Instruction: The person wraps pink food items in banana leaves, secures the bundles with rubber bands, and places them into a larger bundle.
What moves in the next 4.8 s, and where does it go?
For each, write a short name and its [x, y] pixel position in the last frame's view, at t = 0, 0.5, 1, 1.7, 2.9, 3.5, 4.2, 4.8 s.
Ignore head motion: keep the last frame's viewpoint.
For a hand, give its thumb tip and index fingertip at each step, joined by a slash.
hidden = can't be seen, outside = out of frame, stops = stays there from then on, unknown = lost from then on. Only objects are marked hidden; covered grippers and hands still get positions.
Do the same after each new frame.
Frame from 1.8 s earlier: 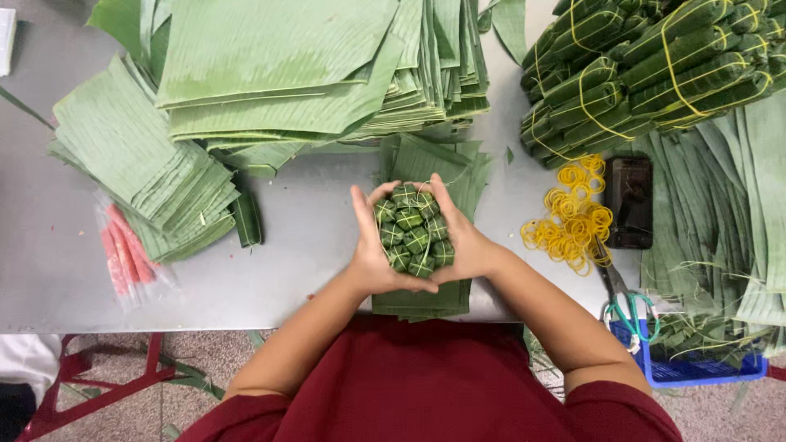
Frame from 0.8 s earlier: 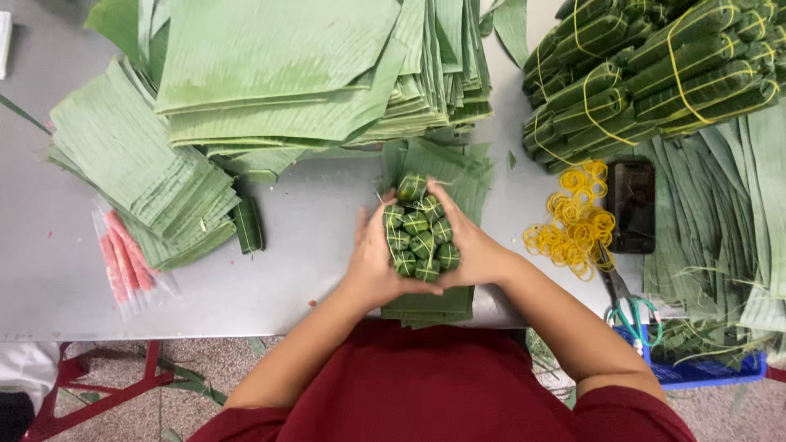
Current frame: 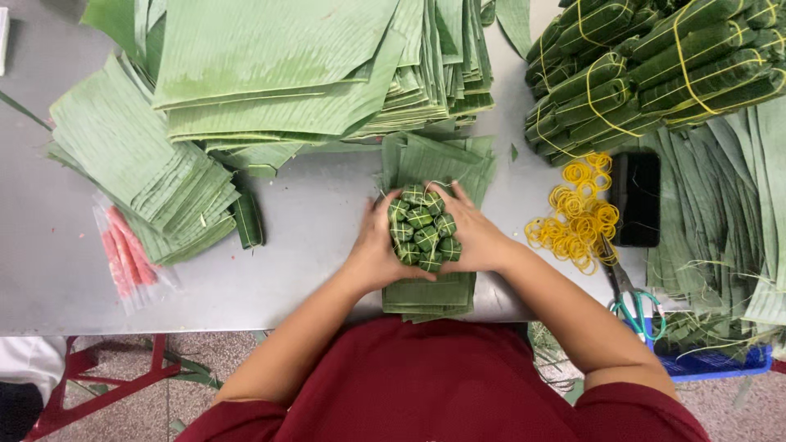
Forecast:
bundle of leaf-wrapped rolls: [422, 227] [273, 353] [250, 367] [249, 360] [246, 340] [255, 362] [244, 360] [419, 223]
left hand: [431, 280]/[397, 189] [340, 336]/[255, 315] [311, 356]/[231, 356] [302, 354]/[202, 373] [295, 352]/[208, 341] [306, 351]/[214, 358] [302, 353]/[210, 367] [428, 260]/[382, 201]
right hand: [438, 270]/[425, 188] [339, 356]/[237, 305] [336, 321]/[301, 291] [576, 208]/[581, 207] [207, 396]/[206, 392] [217, 332]/[216, 331] [306, 364]/[283, 320] [405, 265]/[427, 187]

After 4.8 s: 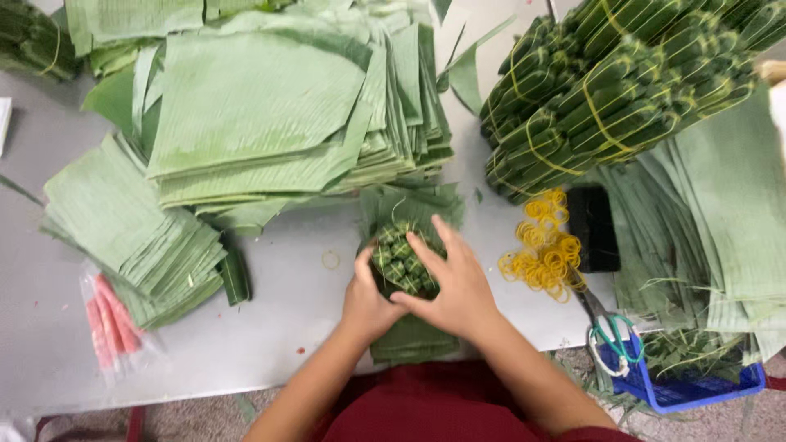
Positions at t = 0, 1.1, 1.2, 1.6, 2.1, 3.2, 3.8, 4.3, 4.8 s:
bundle of leaf-wrapped rolls: [407, 259] hidden hidden [560, 53] stops
pale green banana leaf: [258, 96] [258, 96] [258, 96] [258, 96] [259, 112] [274, 105] [358, 204] [482, 177] [444, 246]
left hand: [419, 293]/[374, 241] [344, 264]/[343, 243] [335, 273]/[340, 256] [295, 274]/[298, 265] [288, 276]/[286, 269] [241, 174]/[235, 160] [313, 267]/[308, 244] [192, 264]/[220, 266] [359, 246]/[361, 233]

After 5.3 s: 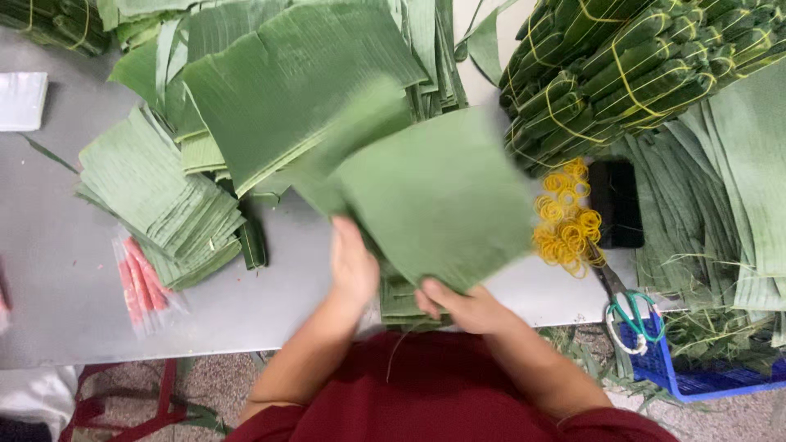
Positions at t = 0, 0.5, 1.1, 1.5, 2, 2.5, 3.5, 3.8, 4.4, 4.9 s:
pale green banana leaf: [424, 190] [289, 157] [260, 138] [421, 221] stops
dark green banana leaf: [295, 80] [295, 80] [295, 80] [295, 80] [295, 80] [272, 75] [356, 81] [371, 99] stops
torn banana leaf strip: hidden hidden hidden [372, 199] [289, 242] [216, 223] [104, 254] [419, 254] [432, 307] [412, 224]
left hand: [342, 214]/[350, 195] [294, 185]/[301, 164] [285, 174]/[295, 164] [378, 227]/[365, 208] [294, 232]/[332, 229] [180, 203]/[197, 190] [103, 256]/[101, 236] [394, 263]/[412, 255] [433, 309]/[437, 303] [211, 264]/[201, 253]
right hand: [434, 282]/[431, 296] [571, 239]/[535, 263] [568, 292]/[570, 315] [598, 327]/[601, 333] [402, 274]/[395, 278] [291, 178]/[274, 146] [367, 193]/[365, 132] [413, 252]/[405, 232] [433, 274]/[449, 273] [423, 272]/[407, 254]

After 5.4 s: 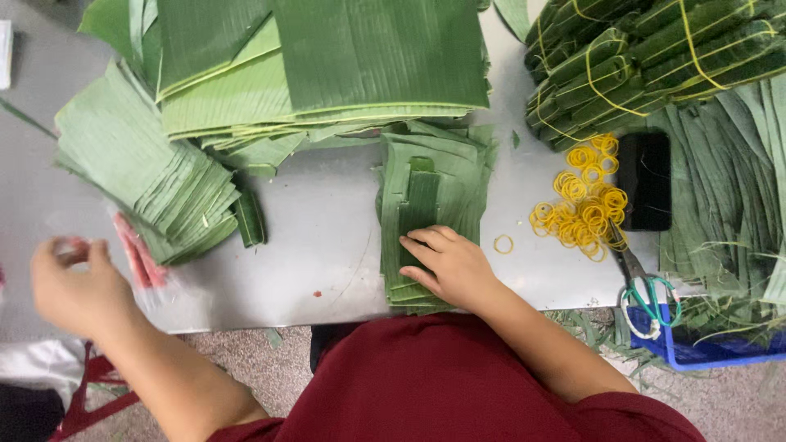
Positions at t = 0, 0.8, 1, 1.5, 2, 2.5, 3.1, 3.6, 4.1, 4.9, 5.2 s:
torn banana leaf strip: [419, 206] [418, 210] [412, 221] [411, 202] [423, 194] [414, 223] hidden hidden hidden hidden hidden
pink meat stick in plastic: [71, 249] [425, 247] [418, 258] hidden hidden hidden hidden hidden hidden hidden hidden
small banana leaf parcel: hidden hidden hidden hidden hidden hidden [426, 235] [422, 212] [429, 180] [462, 228] [452, 215]
left hand: [112, 247]/[86, 242] [402, 244]/[392, 249] [408, 283]/[411, 256] [415, 261]/[412, 246] [419, 266]/[420, 250] [413, 263]/[416, 251] [419, 247]/[419, 231] [415, 222]/[414, 207] [434, 201]/[427, 168] [457, 252]/[464, 178] [457, 248]/[447, 193]
right hand: [403, 272]/[403, 240] [444, 250]/[457, 252] [429, 278]/[430, 258] [428, 262]/[425, 242] [434, 235]/[429, 211] [432, 264]/[429, 249] [430, 248]/[434, 230] [429, 231]/[426, 211] [453, 201]/[451, 166] [463, 263]/[470, 192] [468, 243]/[456, 199]

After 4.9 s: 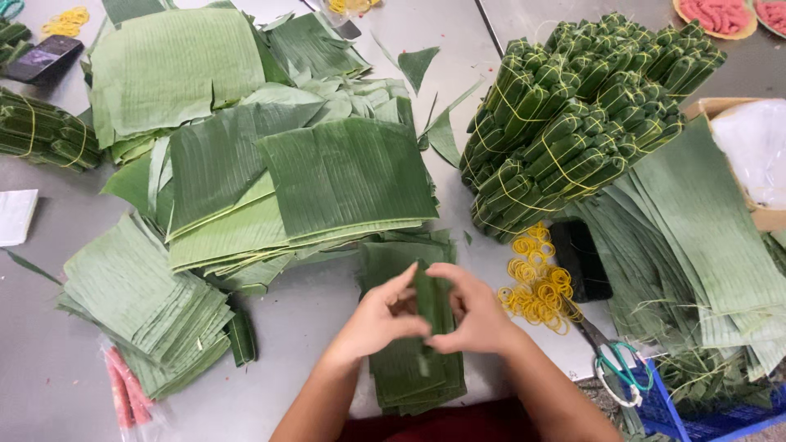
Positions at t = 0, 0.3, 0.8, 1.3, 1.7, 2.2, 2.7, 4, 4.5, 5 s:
small banana leaf parcel: [426, 307] [414, 296] [423, 323] [436, 329] [448, 332] [418, 304] [429, 307] [368, 269] [421, 311] [405, 348]
yellow rubber band: hidden hidden hidden hidden hidden hidden [536, 277] [407, 306] [431, 315] [425, 352]
left hand: [424, 329]/[421, 264] [424, 325]/[409, 278] [426, 309]/[448, 309] [433, 366]/[438, 292] [443, 367]/[445, 293] [431, 341]/[406, 265] [440, 345]/[418, 270] [383, 289]/[384, 258] [443, 343]/[407, 273] [403, 403]/[414, 306]
right hand: [433, 340]/[429, 276] [429, 319]/[414, 282] [426, 319]/[423, 310] [448, 293]/[438, 289] [455, 300]/[450, 299] [533, 273]/[542, 269] [537, 275]/[541, 271] [440, 353]/[435, 350] [443, 330]/[425, 307] [429, 324]/[414, 328]

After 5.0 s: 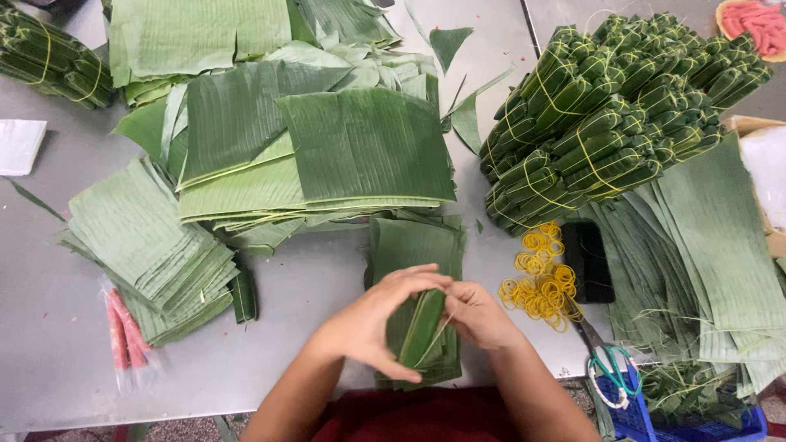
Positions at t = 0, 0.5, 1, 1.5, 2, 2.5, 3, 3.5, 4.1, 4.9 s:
dark green banana leaf: [366, 146] [361, 149] [337, 193] [362, 234] [381, 217] [397, 231] [338, 200] [350, 211] [413, 274] [400, 245]
small banana leaf parcel: [421, 328] [273, 281] [280, 287] stops
left hand: [415, 381]/[436, 287] [291, 328]/[286, 289] [318, 237]/[326, 224] [330, 246]/[340, 233] [317, 245]/[339, 225] [367, 239]/[372, 256] [343, 220]/[355, 207] [345, 226]/[343, 212] [389, 273]/[391, 256] [373, 293]/[372, 260]
right hand: [444, 307]/[427, 310] [387, 207]/[380, 170] [409, 278]/[415, 271] [417, 276]/[407, 277] [424, 296]/[419, 276] [465, 283]/[451, 277] [425, 285]/[421, 282] [562, 401]/[559, 395] [410, 363]/[407, 301] [450, 337]/[457, 318]

